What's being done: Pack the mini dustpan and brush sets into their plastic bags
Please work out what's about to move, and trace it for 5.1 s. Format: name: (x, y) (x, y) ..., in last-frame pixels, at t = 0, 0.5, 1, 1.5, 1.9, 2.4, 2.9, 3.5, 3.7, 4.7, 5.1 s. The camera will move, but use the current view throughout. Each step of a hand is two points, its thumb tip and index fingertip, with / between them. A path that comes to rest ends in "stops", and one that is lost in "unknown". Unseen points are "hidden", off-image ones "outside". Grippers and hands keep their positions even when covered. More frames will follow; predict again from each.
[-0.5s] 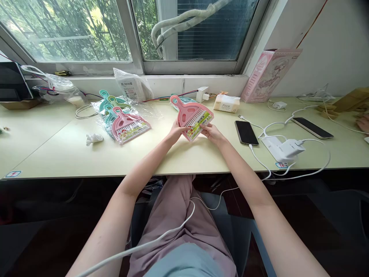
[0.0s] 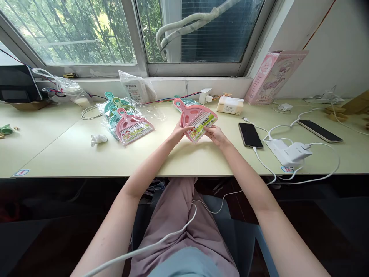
pink dustpan and brush set with label: (196, 119) (200, 119) (198, 126) (197, 128) (196, 129) (196, 123) (201, 124) (201, 120) (200, 117) (203, 115) (200, 115)
clear plastic bag: (153, 113) (153, 113) (166, 120) (164, 120) (169, 111) (174, 104) (173, 110) (183, 105) (186, 98) (197, 103) (199, 104)
left hand: (194, 124)/(192, 115) (173, 127)/(168, 122) (174, 126)/(170, 122) (169, 128)/(171, 126) (168, 118)/(168, 119) (174, 117)/(178, 113) (171, 117)/(176, 113) (192, 123)/(191, 113) (164, 113)/(160, 104) (179, 112)/(186, 110) unknown

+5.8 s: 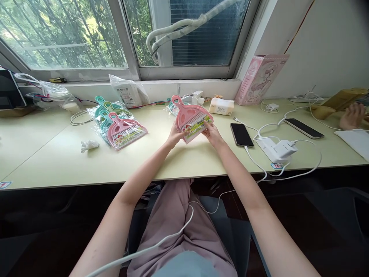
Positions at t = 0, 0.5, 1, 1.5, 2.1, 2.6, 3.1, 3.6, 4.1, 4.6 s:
pink dustpan and brush set with label: (193, 119) (196, 114) (189, 121) (194, 115) (193, 116) (194, 116) (193, 117) (193, 117) (179, 117) (178, 125)
clear plastic bag: (190, 109) (193, 107) (188, 113) (193, 109) (192, 111) (193, 111) (193, 112) (193, 113) (181, 124) (178, 129)
left hand: (192, 132)/(187, 116) (196, 134)/(194, 125) (182, 119)/(181, 114) (191, 127)/(189, 121) (191, 129)/(190, 123) (193, 132)/(191, 124) (193, 132)/(190, 125) (193, 132)/(190, 124) (175, 129)/(176, 120) (173, 133)/(175, 128)
right hand: (201, 121)/(203, 121) (201, 125)/(204, 121) (195, 129)/(198, 124) (199, 125)/(202, 121) (198, 129)/(200, 123) (199, 129)/(201, 123) (198, 127)/(200, 123) (198, 127)/(201, 123) (201, 126)/(202, 117) (192, 130)/(192, 130)

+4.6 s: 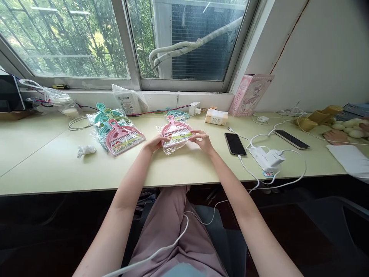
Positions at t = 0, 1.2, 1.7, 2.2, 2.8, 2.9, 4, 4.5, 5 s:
pink dustpan and brush set with label: (176, 133) (183, 131) (183, 131) (195, 123) (187, 126) (186, 128) (189, 125) (177, 135) (120, 137)
clear plastic bag: (176, 137) (182, 134) (182, 134) (193, 123) (186, 127) (185, 128) (189, 127) (178, 137) (121, 139)
left hand: (171, 141)/(173, 135) (178, 142)/(179, 137) (178, 143)/(179, 134) (185, 144)/(179, 122) (180, 133)/(179, 125) unknown
right hand: (189, 138)/(189, 138) (197, 132)/(196, 131) (195, 135)/(195, 132) (204, 134)/(204, 132) (196, 134)/(196, 134) (196, 134)/(196, 134) (198, 131)/(198, 131) (192, 133)/(190, 138) (185, 140)/(180, 141)

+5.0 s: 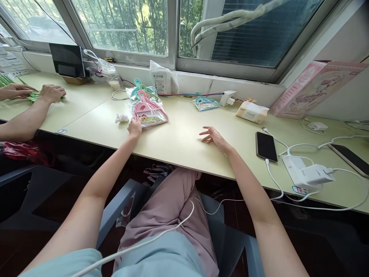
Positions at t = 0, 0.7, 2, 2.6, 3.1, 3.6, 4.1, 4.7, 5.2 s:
teal mini dustpan: (206, 103) (206, 103) (206, 103) (206, 115) (204, 121) (203, 117) (202, 110) (207, 111) (215, 111)
teal mini brush: (206, 104) (206, 104) (206, 104) (205, 115) (203, 121) (203, 118) (202, 111) (207, 111) (215, 110)
clear plastic bag: (208, 105) (208, 105) (208, 105) (206, 117) (203, 124) (203, 121) (198, 112) (203, 112) (210, 107)
colorful paper label card: (208, 107) (208, 107) (208, 107) (204, 122) (200, 129) (200, 125) (203, 119) (207, 122) (214, 124)
left hand: (143, 118)/(142, 119) (157, 113)/(156, 103) (204, 117)/(205, 109) (194, 125)/(196, 127) (196, 122)/(194, 115) (194, 115)/(193, 113) (195, 112)/(189, 109) (197, 114)/(193, 109) (201, 114)/(203, 111)
right hand: (208, 127)/(203, 128) (204, 132)/(201, 131) (201, 132)/(198, 132) (208, 130)/(209, 120) (207, 132)/(206, 131) (206, 134)/(203, 137) (208, 129)/(205, 132) (207, 128)/(205, 130) (219, 124)/(227, 122)

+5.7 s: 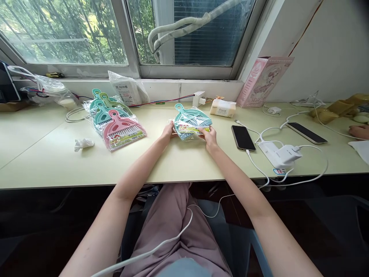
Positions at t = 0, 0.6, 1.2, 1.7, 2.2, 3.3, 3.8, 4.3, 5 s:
teal mini dustpan: (191, 122) (190, 125) (183, 120) (193, 133) (200, 137) (176, 121) (177, 142) (178, 141) (183, 131)
teal mini brush: (191, 122) (190, 125) (183, 121) (192, 133) (198, 136) (200, 138) (206, 142) (207, 142) (194, 137)
clear plastic bag: (173, 111) (162, 108) (165, 118) stops
colorful paper label card: (193, 129) (196, 126) (203, 134) (224, 137) stops
right hand: (198, 128)/(202, 126) (202, 126)/(204, 126) (208, 133)/(208, 130) (199, 128)/(198, 130) (209, 122)/(205, 131) (211, 123)/(203, 134) (214, 126)/(212, 130) (209, 131)/(210, 134) (199, 128)/(200, 127)

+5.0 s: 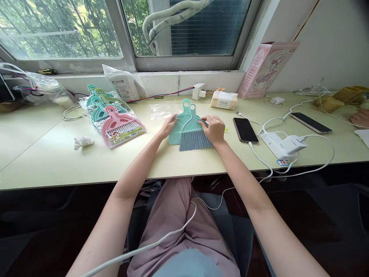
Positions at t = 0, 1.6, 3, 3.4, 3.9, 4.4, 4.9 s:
teal mini dustpan: (183, 125) (197, 124) (183, 119) (183, 120) (183, 120) (192, 126) (197, 127)
teal mini brush: (195, 131) (197, 125) (183, 120) (183, 121) (183, 121) (192, 126) (195, 128)
colorful paper label card: (225, 130) hidden (210, 133) (213, 132) (211, 134) (197, 129) (194, 135)
right hand: (200, 121)/(201, 120) (201, 118)/(204, 117) (203, 131)/(204, 130) (204, 130)/(205, 130) (203, 130)/(205, 130) (196, 121)/(197, 123) (190, 126)/(191, 128)

